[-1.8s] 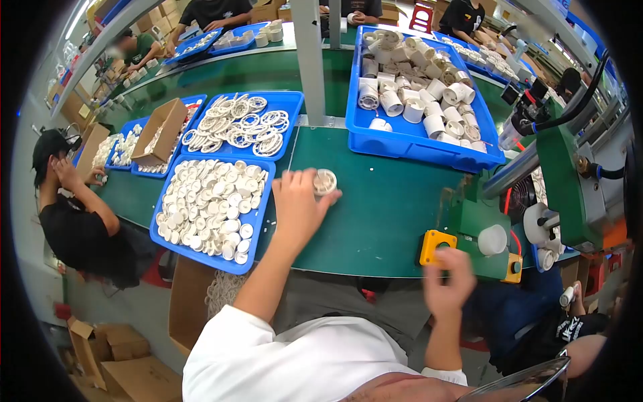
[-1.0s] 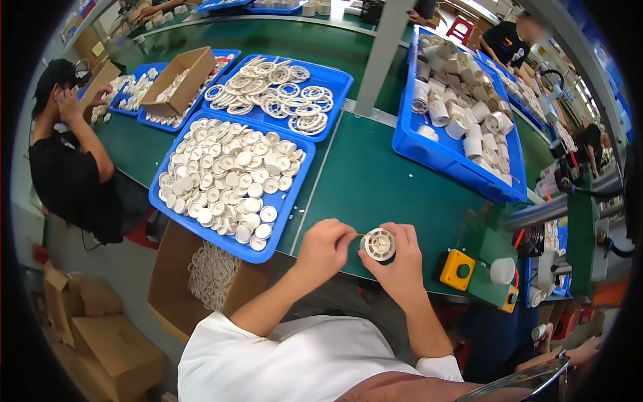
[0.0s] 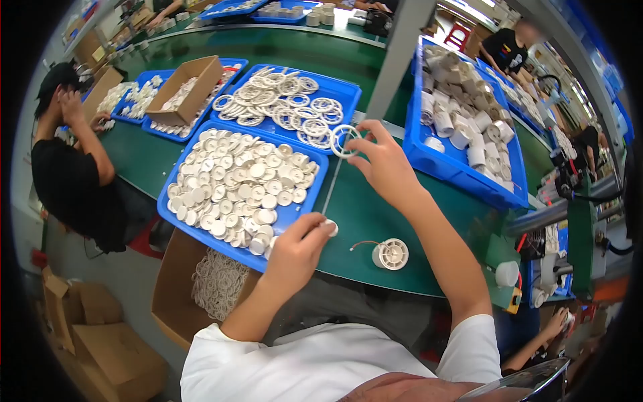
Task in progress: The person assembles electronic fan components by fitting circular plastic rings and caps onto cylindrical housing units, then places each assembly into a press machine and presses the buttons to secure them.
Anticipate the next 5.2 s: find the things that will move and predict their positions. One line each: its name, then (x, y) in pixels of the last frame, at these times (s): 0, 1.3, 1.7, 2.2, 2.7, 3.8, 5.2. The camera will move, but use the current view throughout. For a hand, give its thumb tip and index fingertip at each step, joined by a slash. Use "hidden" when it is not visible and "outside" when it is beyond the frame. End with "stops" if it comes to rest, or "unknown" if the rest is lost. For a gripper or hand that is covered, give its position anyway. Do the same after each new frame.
white cylindrical fan housing: (391, 254) (394, 253) (393, 255) (392, 255) (461, 265) (505, 271) (543, 292)
white plastic ring: (346, 141) (388, 252) (388, 255) (383, 253) (450, 262) (509, 268) (546, 292)
small white round cap: (330, 228) (388, 252) (388, 255) (384, 252) (450, 262) (510, 267) hidden
left hand: (325, 236)/(328, 226) (385, 269)/(383, 235) (387, 270)/(384, 237) (384, 268)/(387, 238) (451, 276)/(467, 250) (467, 293)/(476, 284) (469, 285)/(483, 273)
right hand: (353, 163)/(352, 150) (394, 269)/(406, 239) (395, 269)/(406, 238) (392, 271)/(405, 241) (455, 282)/(475, 251) (513, 297)/(521, 289) (542, 288)/(556, 286)

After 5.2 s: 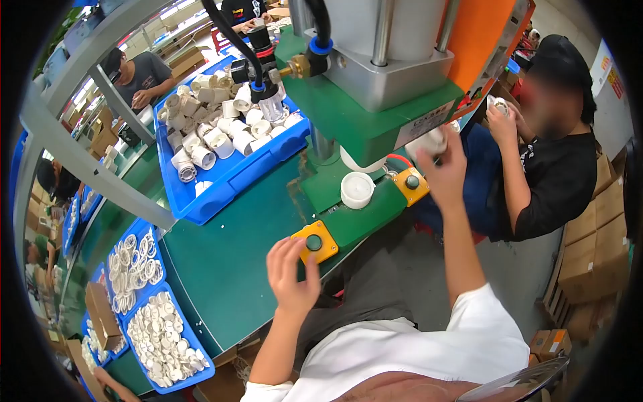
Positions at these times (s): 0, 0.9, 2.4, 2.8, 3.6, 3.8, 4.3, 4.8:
white cylindrical fan housing: hidden hidden (243, 155) (231, 160) (224, 267) (223, 278) (219, 279) (224, 294)
white cylindrical fan housing: hidden hidden hidden hidden (246, 254) (247, 252) (243, 261) (255, 266)
white cylindrical fan housing: hidden hidden hidden hidden hidden (243, 223) (244, 224) (233, 236)
left hand: (315, 255)/(306, 239) (210, 166)/(196, 156) (235, 181)/(230, 151) (217, 166)/(208, 140) (237, 274)/(197, 246) (234, 291)/(190, 267) (238, 285)/(205, 268) (237, 309)/(212, 289)
right hand: (414, 150)/(429, 125) (391, 191)/(403, 192) (259, 163)/(250, 127) (248, 151)/(237, 121) (254, 264)/(220, 231) (250, 265)/(226, 227) (246, 261)/(236, 244) (225, 247)/(223, 232)

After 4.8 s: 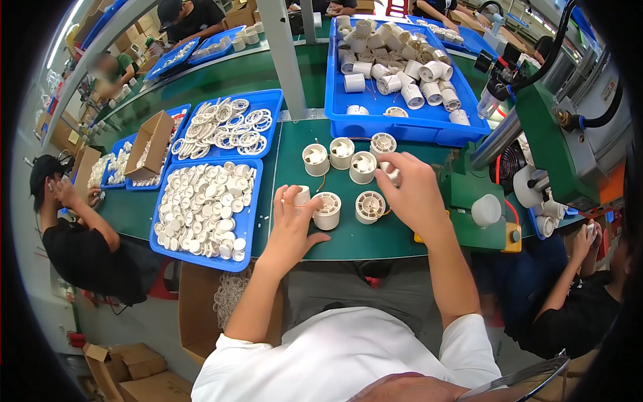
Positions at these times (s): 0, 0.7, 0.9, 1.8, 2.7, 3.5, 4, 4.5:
white cylindrical fan housing: (315, 159) (315, 159) (315, 159) (304, 150) (297, 170) stops
white cylindrical fan housing: (342, 153) (342, 153) (342, 153) (342, 153) (330, 141) (335, 146) stops
white cylindrical fan housing: (363, 167) (350, 181) (352, 181) (350, 173) stops
white plastic ring: hidden hidden hidden hidden hidden hidden (250, 140) (342, 230)
small white round cap: hidden hidden hidden hidden hidden (227, 223) (297, 237) (319, 226)
left hand: (323, 231)/(322, 199) (296, 185)/(295, 178) (302, 166)/(299, 148) (308, 165)/(307, 136) (222, 205)/(214, 195) (230, 230)/(226, 221) (304, 249)/(297, 236) (320, 238)/(316, 223)
right hand: (378, 174)/(382, 161) (356, 162)/(360, 167) (362, 163)/(365, 165) (391, 184)/(398, 156) (323, 154)/(319, 127) (279, 150)/(274, 136) (254, 144)/(254, 136) (342, 248)/(339, 214)

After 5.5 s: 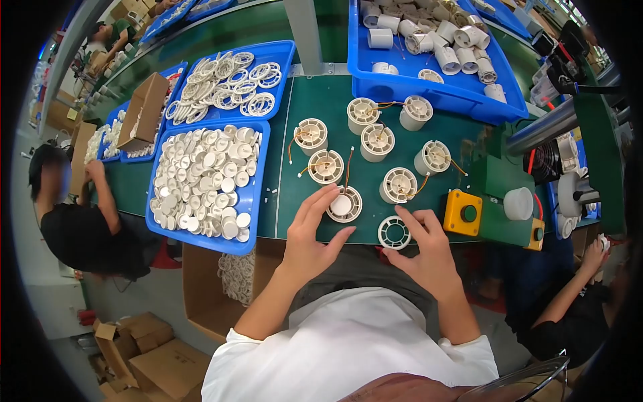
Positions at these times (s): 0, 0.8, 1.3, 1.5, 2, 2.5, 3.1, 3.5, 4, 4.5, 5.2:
white cylindrical fan housing: (344, 204) (358, 214) (359, 216) (358, 215) (357, 214) (525, 212) (526, 203) (526, 203) (526, 203) (532, 208) (566, 223)
white plastic ring: (395, 232) (358, 212) (359, 215) (357, 214) (357, 213) (528, 212) (532, 199) (532, 200) (532, 200) (538, 205) hidden
small white round cap: (342, 205) (362, 215) (363, 218) (361, 217) (359, 214) (522, 209) (524, 194) (522, 196) (526, 197) (530, 198) hidden
left hand: (350, 227)/(338, 189) (353, 229)/(341, 186) (345, 233)/(349, 187) (346, 233)/(349, 188) (352, 232)/(346, 198) (515, 226)/(535, 197) (525, 221)/(537, 190) (469, 234)/(476, 225) (472, 239)/(484, 226) (518, 240)/(542, 197) (394, 211)/(392, 183)
right hand: (391, 251)/(397, 214) (345, 231)/(363, 194) (347, 236)/(362, 194) (345, 234)/(361, 192) (350, 236)/(363, 193) (518, 225)/(539, 196) (528, 217)/(545, 196) (531, 234)/(540, 226) (532, 237)/(541, 229) (523, 207)/(544, 194) (573, 203)/(573, 204)

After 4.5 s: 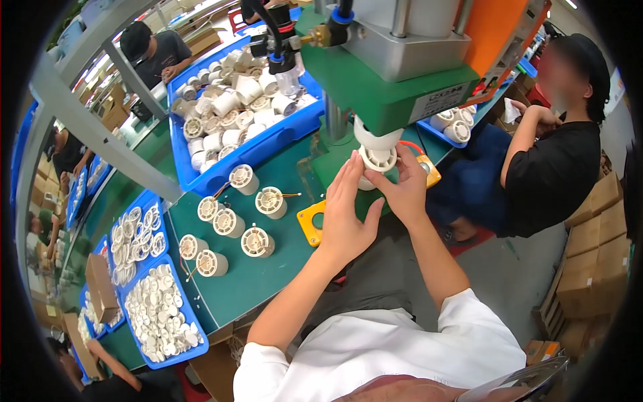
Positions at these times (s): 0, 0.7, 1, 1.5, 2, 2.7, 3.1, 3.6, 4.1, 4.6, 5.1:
white cylindrical fan housing: (377, 164) (446, 132) (465, 124) hidden hidden hidden hidden hidden hidden hidden hidden
white cylindrical fan housing: (257, 242) (257, 242) (257, 241) (269, 270) (259, 270) (262, 268) stops
white plastic ring: hidden hidden hidden hidden hidden (163, 240) (169, 234) (273, 240) (268, 235) (263, 263) (268, 267)
small white round cap: hidden hidden hidden hidden hidden hidden (181, 306) (231, 302) (255, 268) stops
left hand: (379, 202)/(359, 155) (263, 262)/(239, 247) (268, 248)/(241, 230) (267, 279)/(261, 277) (232, 285)/(222, 281) (187, 314)/(182, 308) (188, 313)/(179, 305) (242, 308)/(234, 303) (264, 277)/(256, 269) (273, 281)/(236, 261) (273, 281)/(241, 260)
right hand: (363, 174)/(379, 142) (454, 106)/(457, 106) (455, 117)/(467, 109) (269, 277)/(240, 260) (245, 291)/(235, 261) (165, 256)/(165, 245) (164, 238)/(160, 230) (275, 251)/(260, 231) (269, 251)/(251, 230) (265, 278)/(241, 252) (266, 281)/(241, 258)

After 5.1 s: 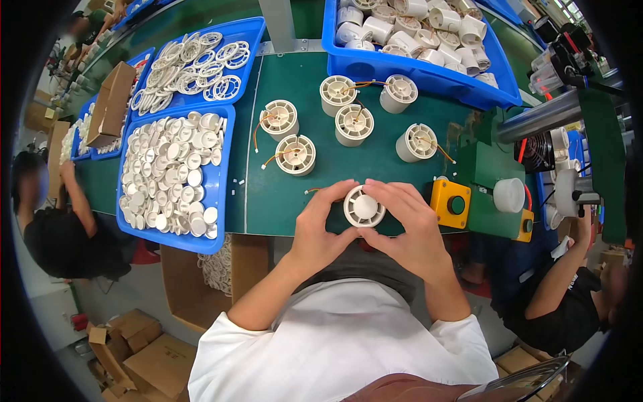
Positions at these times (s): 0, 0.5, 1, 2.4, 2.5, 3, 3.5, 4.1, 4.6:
white cylindrical fan housing: (364, 207) (365, 215) (519, 194) (508, 188) (508, 188) (513, 187) (568, 214) hidden hidden
white cylindrical fan housing: (417, 144) (417, 144) (417, 144) (417, 144) (417, 144) (417, 144) (417, 144) (417, 144) (359, 196)
white plastic ring: (364, 206) (363, 213) (519, 187) (513, 181) (513, 181) (517, 182) (571, 214) hidden hidden
small white round cap: (365, 206) (374, 215) (535, 196) hidden hidden (535, 194) hidden hidden hidden
left hand: (362, 226)/(350, 183) (369, 230)/(360, 193) (522, 210)/(532, 181) (450, 226)/(455, 220) (450, 227)/(456, 222) (507, 242)/(536, 198) (410, 223)/(425, 215) (403, 186)/(418, 161) (371, 216)/(384, 185)
right hand: (365, 228)/(366, 188) (380, 244)/(385, 197) (529, 212)/(535, 179) (522, 230)/(524, 222) (523, 230)/(526, 223) (516, 206)/(539, 186) (572, 209)/(582, 214) (556, 238)/(562, 238) (384, 243)/(414, 211)

